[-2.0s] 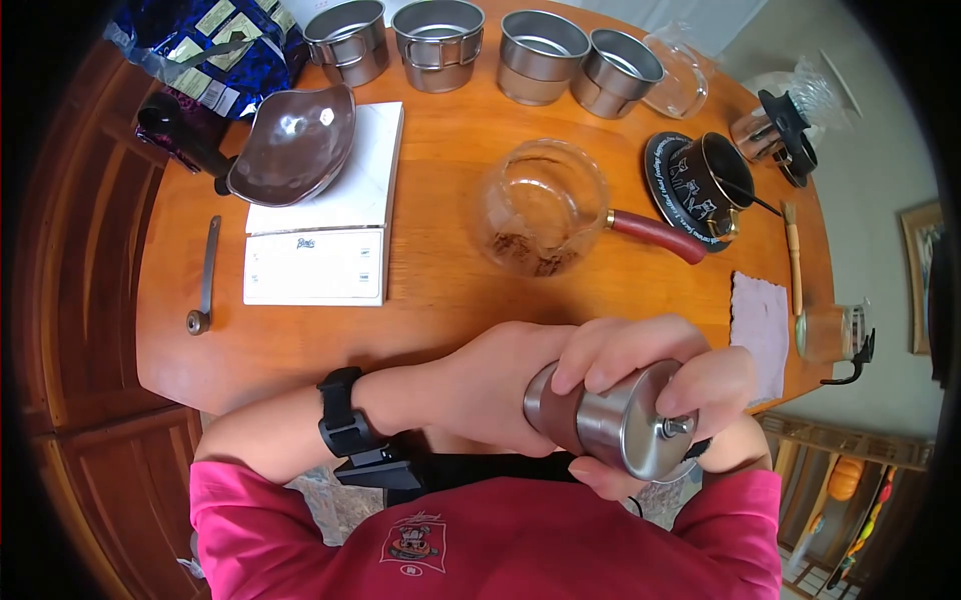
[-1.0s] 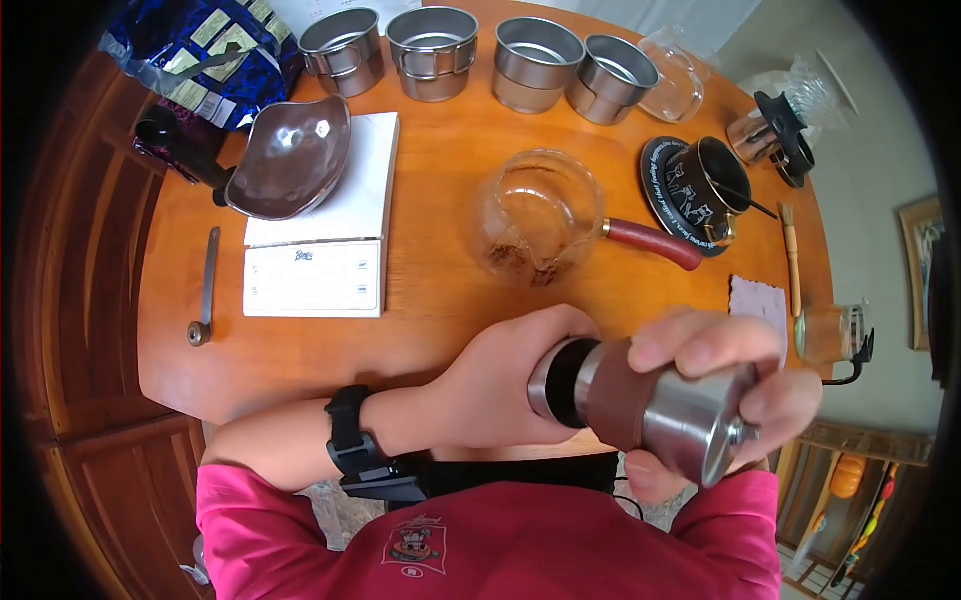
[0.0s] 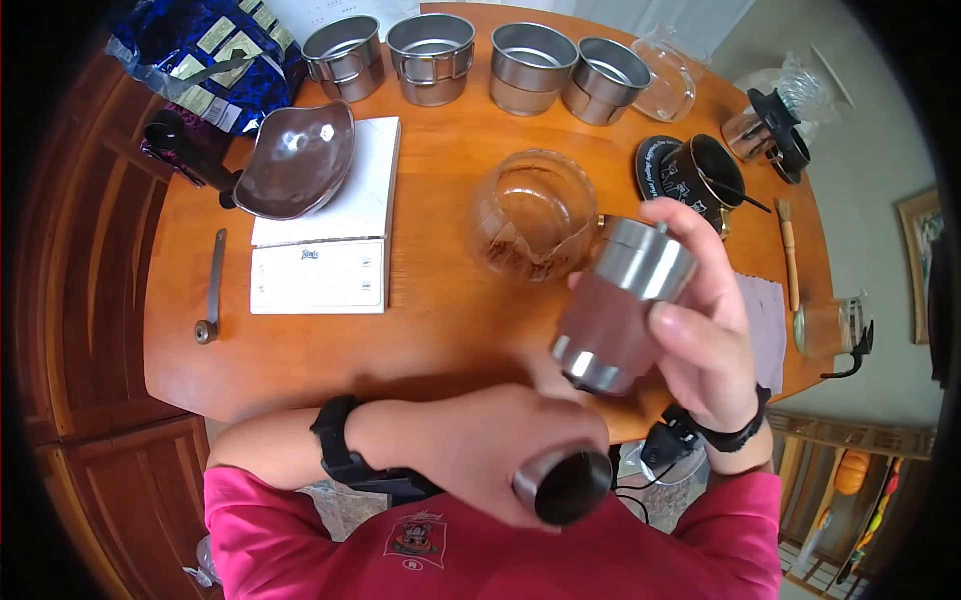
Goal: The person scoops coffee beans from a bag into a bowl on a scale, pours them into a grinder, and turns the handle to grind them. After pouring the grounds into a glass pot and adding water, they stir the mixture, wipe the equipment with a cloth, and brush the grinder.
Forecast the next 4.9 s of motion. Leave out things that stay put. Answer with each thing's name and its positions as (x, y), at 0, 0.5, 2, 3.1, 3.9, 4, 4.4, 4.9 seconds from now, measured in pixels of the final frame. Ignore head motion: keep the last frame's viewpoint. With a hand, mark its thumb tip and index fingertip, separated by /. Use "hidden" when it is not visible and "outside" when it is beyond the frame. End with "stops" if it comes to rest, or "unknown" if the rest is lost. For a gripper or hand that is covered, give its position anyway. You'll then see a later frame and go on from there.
steel grinder body with brown grip: (622, 306) (419, 342) (418, 294) (476, 305) stops
steel grinder catch cup: (563, 483) (392, 552) (323, 313) (660, 153) (593, 164) (595, 164) (584, 142) (606, 144)
left hand: (549, 527)/(590, 467) (416, 586)/(454, 530) (412, 394)/(348, 238) (649, 178)/(619, 129) (571, 215)/(581, 125) (569, 212)/(586, 119) (557, 198)/(587, 105) (564, 123)/(549, 49)
right hand: (657, 311)/(640, 203) (399, 359)/(429, 267) (416, 357)/(453, 242) (697, 186)/(667, 112) (607, 201)/(608, 124) (610, 202)/(609, 123) (613, 215)/(613, 88) (592, 190)/(616, 76)

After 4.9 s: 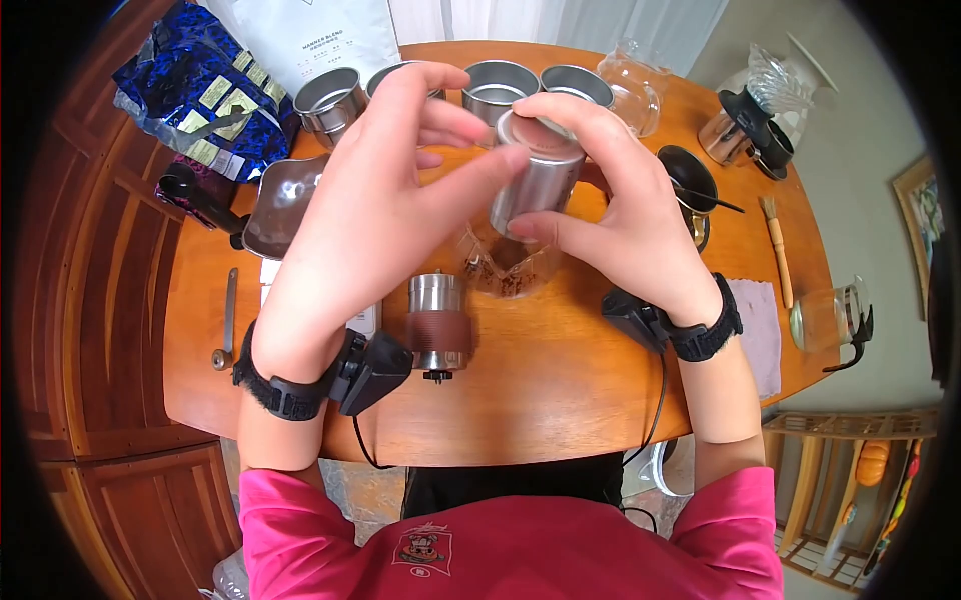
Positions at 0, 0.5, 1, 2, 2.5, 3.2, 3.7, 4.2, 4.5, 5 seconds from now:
steel grinder catch cup: (536, 175) (536, 170) (541, 170) (509, 171) (513, 171) (539, 161) (523, 171) (510, 164) (522, 165) (535, 172)
left hand: (495, 163)/(480, 98) (482, 122)/(469, 84) (482, 101)/(482, 89) (513, 222)/(515, 135) (505, 220)/(527, 117) (482, 109)/(482, 111) (538, 203)/(525, 135) (519, 221)/(524, 110) (510, 221)/(536, 112) (488, 130)/(498, 147)
right hand: (533, 217)/(534, 113) (526, 217)/(536, 109) (518, 217)/(542, 113) (594, 185)/(563, 96) (530, 215)/(531, 101) (525, 198)/(560, 107) (522, 217)/(542, 122) (549, 226)/(544, 97) (545, 234)/(528, 107) (524, 208)/(542, 118)

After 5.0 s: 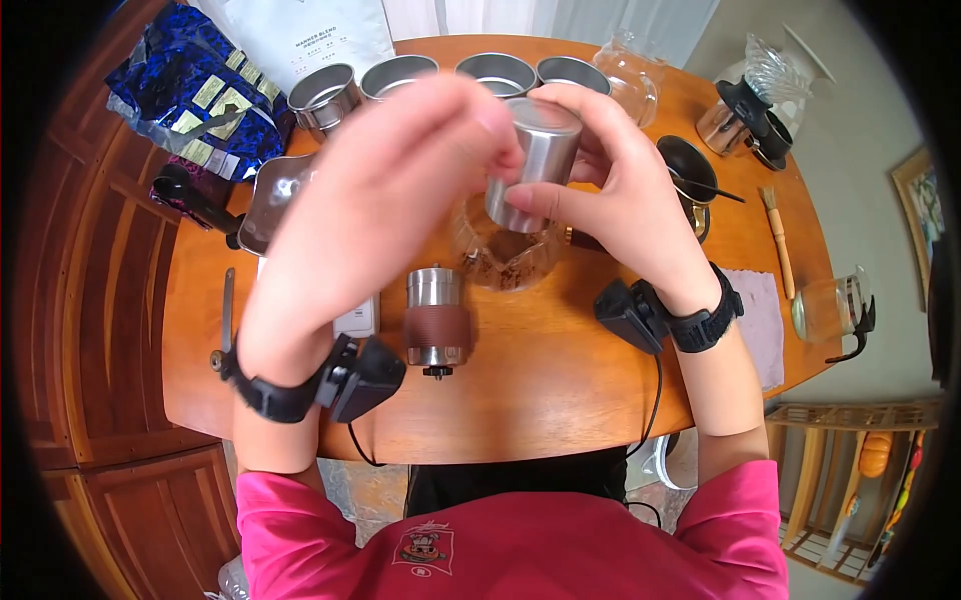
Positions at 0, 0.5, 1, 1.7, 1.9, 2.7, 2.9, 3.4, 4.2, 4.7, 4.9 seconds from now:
steel grinder catch cup: (533, 162) (542, 152) (506, 164) (475, 153) (478, 151) (485, 136) (511, 156) (531, 164) (537, 161) (536, 160) (556, 157)
left hand: (484, 118)/(495, 135) (490, 102)/(515, 121) (538, 167)/(504, 126) (473, 71)/(453, 127) (477, 89)/(448, 132) (426, 55)/(479, 88) (525, 139)/(513, 96) (431, 26)/(400, 42) (494, 115)/(520, 98) (453, 59)/(496, 85) (513, 109)/(526, 100)
right hand: (522, 198)/(539, 107) (527, 184)/(556, 105) (506, 214)/(521, 107) (528, 199)/(495, 158) (542, 183)/(514, 144) (571, 136)/(554, 97) (527, 201)/(531, 102) (497, 213)/(541, 113) (509, 204)/(546, 109) (524, 210)/(537, 107) (517, 208)/(545, 115)

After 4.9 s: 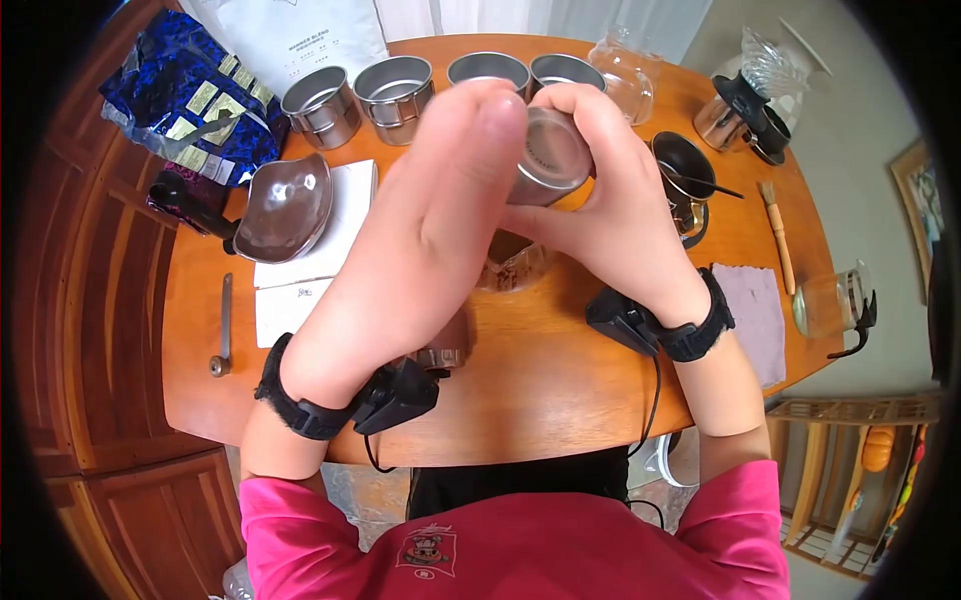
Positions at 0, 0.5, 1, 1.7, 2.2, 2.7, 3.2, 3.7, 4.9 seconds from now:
steel grinder body with brown grip: (451, 333) (451, 333) (451, 333) (451, 333) (451, 333) (451, 333) (412, 333) (420, 353) (632, 254)
steel grinder catch cup: (550, 156) (532, 154) (531, 159) (539, 148) (497, 162) (442, 225) (342, 308) (329, 315) (519, 333)
left hand: (500, 108)/(516, 99) (536, 141)/(509, 100) (445, 99)/(466, 76) (538, 169)/(540, 104) (522, 207)/(515, 98) (496, 269)/(450, 157) (372, 362)/(348, 273) (366, 371)/(337, 287) (564, 377)/(538, 265)
right hand: (510, 208)/(537, 113) (519, 207)/(543, 95) (513, 197)/(543, 107) (515, 186)/(570, 117) (532, 210)/(518, 114) (524, 217)/(467, 190) (406, 367)/(441, 296) (422, 371)/(434, 317) (593, 320)/(679, 159)

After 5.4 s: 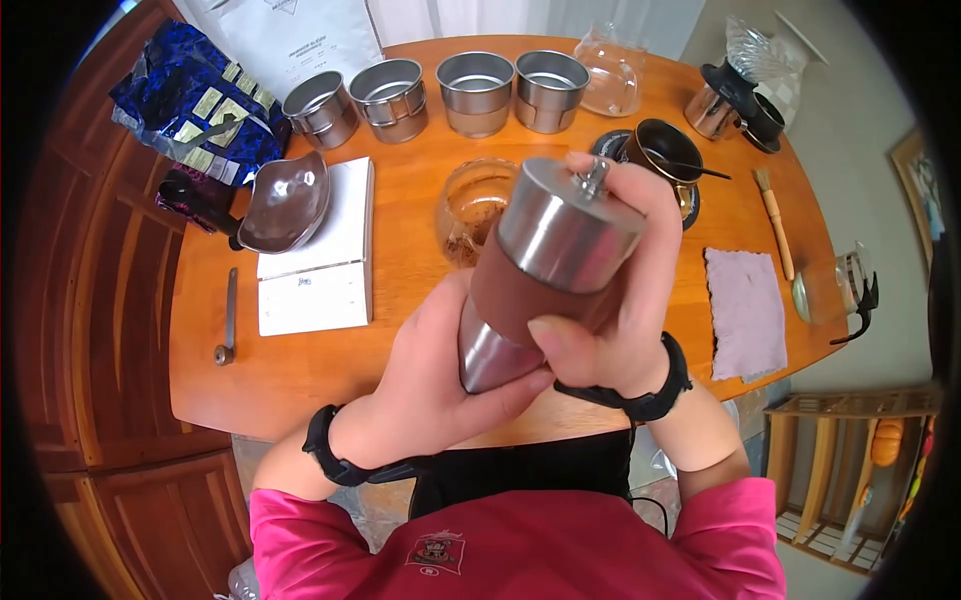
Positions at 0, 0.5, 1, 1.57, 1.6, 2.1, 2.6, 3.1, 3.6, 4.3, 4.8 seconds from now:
steel grinder body with brown grip: (553, 252) (489, 332) (148, 310) (187, 293) stops
steel grinder catch cup: (497, 351) (456, 398) (216, 316) (237, 309) stops
glass pot with wooden handle: (475, 207) (475, 207) (475, 207) (475, 207) (475, 207) (475, 207) (475, 207) (487, 216) (495, 225) (497, 260) (497, 261)
glass water carafe with black handle: (832, 288) (832, 288) (832, 288) (832, 288) (832, 288) (832, 288) (832, 288) (836, 292) (840, 317) (850, 316) (752, 278)
left hand: (541, 381)/(506, 277) (494, 424)/(439, 287) (189, 306)/(163, 294) (223, 297)/(196, 284) (224, 297)/(197, 284) (220, 301)/(188, 286) (374, 352)/(387, 311) (586, 212)/(604, 225) (561, 287)/(575, 305) (534, 350)/(557, 370) (521, 368)/(550, 376)
right hand: (506, 326)/(594, 167) (471, 429)/(470, 276) (633, 168)/(640, 149) (730, 159)/(728, 149) (746, 163)/(744, 152) (902, 303)/(913, 308) (876, 320)/(859, 313) (878, 319)/(859, 336) (880, 345)/(863, 359) (910, 360)/(893, 373) (843, 320)/(842, 276)

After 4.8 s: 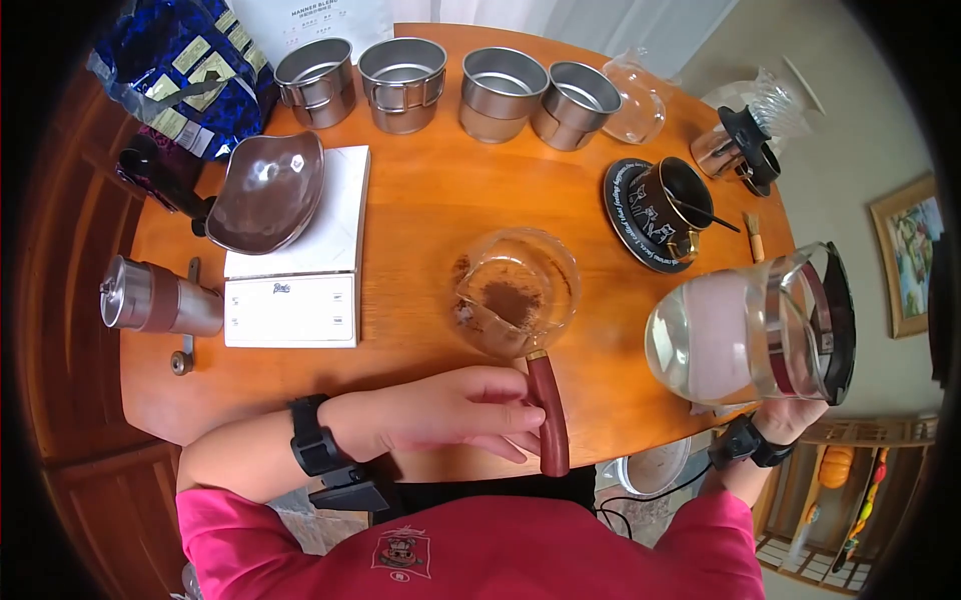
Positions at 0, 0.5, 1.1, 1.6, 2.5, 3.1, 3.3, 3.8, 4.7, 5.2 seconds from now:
glass pot with wooden handle: (514, 292) (523, 305) (524, 321) stops
glass water carafe with black handle: (748, 331) (680, 291) (664, 298) (640, 295) (602, 293) (593, 292) (581, 291) (569, 291) (563, 294) (557, 295)
left hand: (537, 413)/(556, 416) (532, 442)/(549, 445) (534, 457)/(551, 459) (532, 458)/(548, 461) (532, 453)/(543, 460) (522, 458)/(536, 464) stops
right hand: (823, 379)/(827, 339) (815, 339)/(782, 306) (808, 341)/(776, 313) (790, 338)/(765, 321) (764, 336)/(749, 334) (759, 337)/(745, 332) (754, 338)/(744, 332) (753, 341)/(742, 333) (753, 347)/(742, 335) (755, 350)/(741, 335)

